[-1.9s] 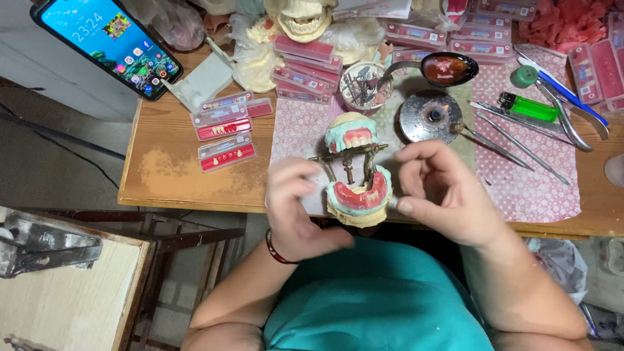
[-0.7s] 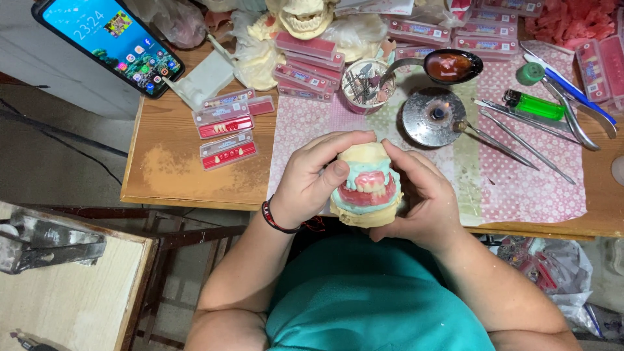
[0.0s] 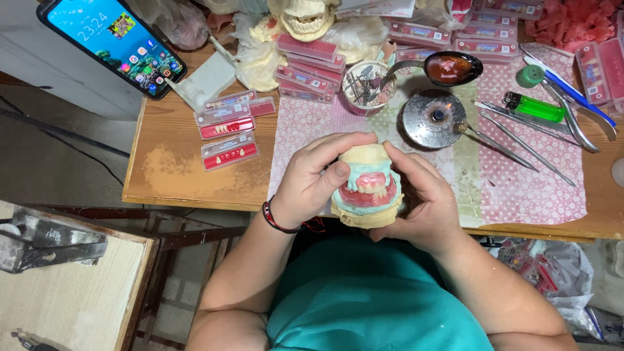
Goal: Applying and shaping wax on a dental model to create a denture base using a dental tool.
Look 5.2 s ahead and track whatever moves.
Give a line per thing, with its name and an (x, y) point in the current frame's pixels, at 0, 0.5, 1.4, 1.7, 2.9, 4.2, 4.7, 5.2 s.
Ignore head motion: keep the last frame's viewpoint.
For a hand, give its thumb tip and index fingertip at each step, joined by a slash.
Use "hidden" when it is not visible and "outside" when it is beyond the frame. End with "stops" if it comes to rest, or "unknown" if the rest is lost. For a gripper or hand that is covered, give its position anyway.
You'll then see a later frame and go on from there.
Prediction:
dental model on hinged articulator: (367, 186) (368, 183) (354, 168) (354, 169) (357, 167) (353, 167) (353, 166) (359, 168)
left hand: (347, 163)/(369, 137) (351, 156)/(371, 132) (376, 244)/(353, 188) (376, 217)/(362, 181) (371, 208)/(361, 182) (372, 209)/(359, 183) (372, 209)/(360, 180) (371, 218)/(363, 168)
right hand: (369, 234)/(392, 146) (370, 232)/(411, 177) (393, 191)/(395, 186) (377, 192)/(379, 185) (377, 188)/(381, 188) (373, 201)/(373, 196) (372, 195)/(374, 190) (441, 180)/(449, 180)

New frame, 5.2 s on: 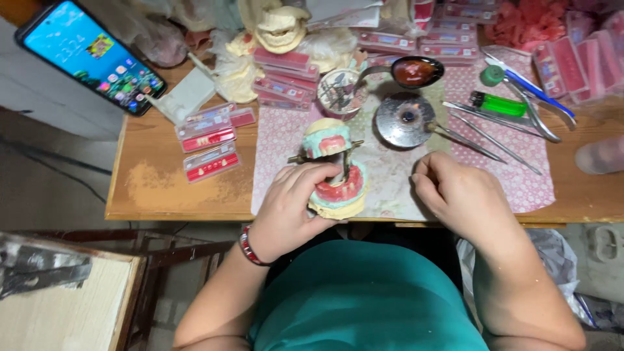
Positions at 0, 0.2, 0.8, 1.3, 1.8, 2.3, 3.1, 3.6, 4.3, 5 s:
metal wax spatula: (470, 144) (470, 144) (480, 132) (502, 99) (481, 99) (476, 124) (413, 200) (459, 187) (467, 132) (468, 135)
left hand: (350, 218)/(338, 170) (347, 224)/(351, 162) (351, 206)/(355, 165) (345, 205)/(350, 149) (346, 203)/(349, 151) (347, 201)/(347, 151) (357, 193)/(346, 149) (346, 196)/(346, 151) (349, 201)/(347, 153) (351, 201)/(347, 153)
right hand: (416, 178)/(425, 178) (424, 175)/(426, 164) (489, 143)/(479, 130) (506, 90)/(487, 83) (486, 94)/(472, 89) (486, 125)/(470, 116) (423, 207)/(407, 198) (461, 200)/(450, 182) (473, 128)/(463, 124) (470, 131)/(459, 124)

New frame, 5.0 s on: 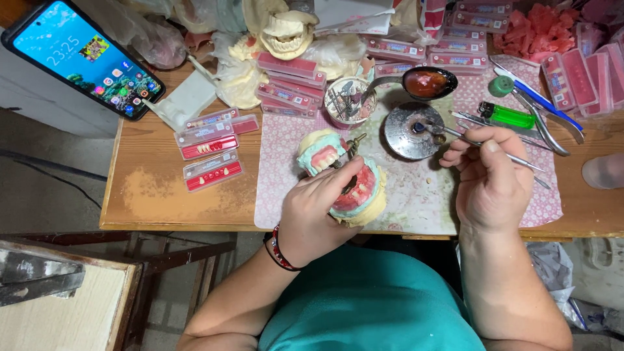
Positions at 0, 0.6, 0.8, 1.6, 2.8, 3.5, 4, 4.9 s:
metal wax spatula: (484, 147) (483, 148) (482, 148) (422, 227) (414, 240) (414, 241) (417, 248) (475, 140)
right hand: (486, 144)/(473, 136) (486, 144)/(473, 136) (485, 143)/(472, 137) (419, 236)/(397, 219) (416, 258)/(397, 231) (416, 254)/(395, 234) (420, 255)/(397, 241) (488, 135)/(468, 129)

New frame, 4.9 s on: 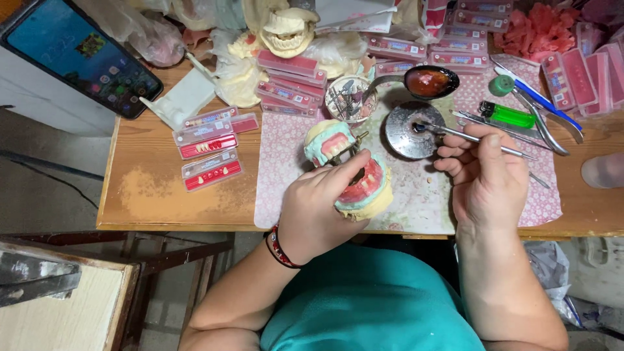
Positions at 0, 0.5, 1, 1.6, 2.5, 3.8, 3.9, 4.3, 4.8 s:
metal wax spatula: (478, 140) (476, 140) (475, 140) (431, 178) (427, 183) (426, 185) (428, 185) (432, 179) (432, 212)
left hand: (358, 208)/(367, 157) (358, 209)/(363, 153) (357, 207)/(363, 154) (364, 208)/(365, 154) (365, 209)/(366, 157) (364, 208)/(368, 151) (366, 205)/(369, 152) (364, 207)/(368, 152) (372, 200)/(365, 157)
right hand: (491, 136)/(470, 130) (496, 137)/(473, 131) (496, 136)/(476, 129) (443, 174)/(424, 176) (437, 183)/(420, 182) (446, 180)/(424, 182) (446, 181)/(425, 182) (451, 177)/(429, 176) (440, 217)/(428, 210)

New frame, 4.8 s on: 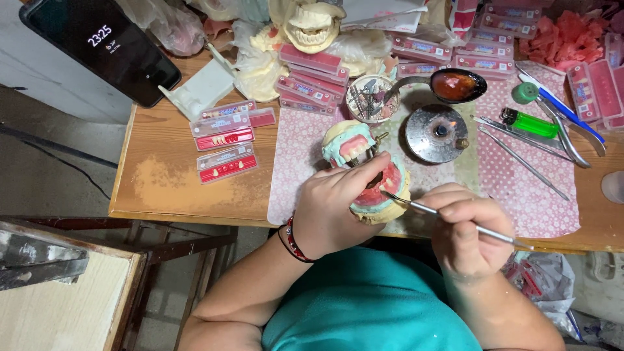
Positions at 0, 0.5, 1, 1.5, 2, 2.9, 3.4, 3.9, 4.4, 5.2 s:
metal wax spatula: (456, 220) (453, 242) (453, 238) (455, 239) (535, 136) (503, 161) stops
left hand: (390, 204)/(387, 159) (392, 208)/(386, 158) (387, 209)/(386, 158) (392, 209)/(386, 157) (381, 211)/(389, 164) (362, 211)/(392, 171) (365, 213)/(388, 168) (371, 210)/(385, 165) (379, 207)/(383, 166) (382, 208)/(386, 164)
right hand: (462, 225)/(448, 217) (451, 251)/(440, 236) (451, 249)/(441, 233) (452, 250)/(442, 232) (542, 134)/(530, 125) (492, 163)/(492, 162) (447, 188)/(449, 184) (394, 184)/(388, 185) (387, 188)/(381, 185) (387, 192)/(379, 185)

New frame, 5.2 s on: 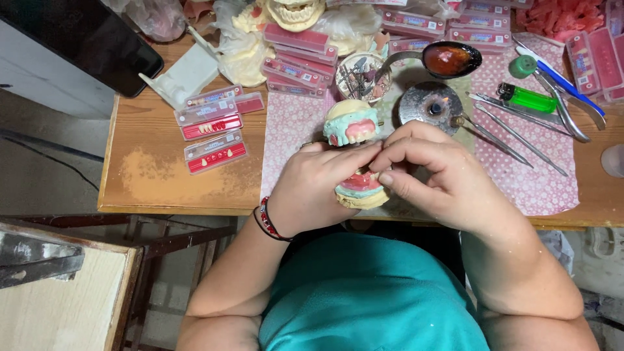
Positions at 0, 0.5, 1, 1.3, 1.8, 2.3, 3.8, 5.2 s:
left hand: (378, 193)/(380, 148) (376, 190)/(382, 147) (375, 190)/(379, 149) (379, 189)/(382, 149) (374, 195)/(381, 149) (375, 193)/(382, 152) (373, 194)/(379, 153) (332, 129)/(350, 93)
right hand: (381, 176)/(373, 169) (380, 177)/(376, 169) (379, 176)/(379, 173) (380, 176)/(378, 173) (382, 175)/(377, 171) (381, 174)/(376, 171) (383, 174)/(376, 171) (369, 213)/(405, 120)

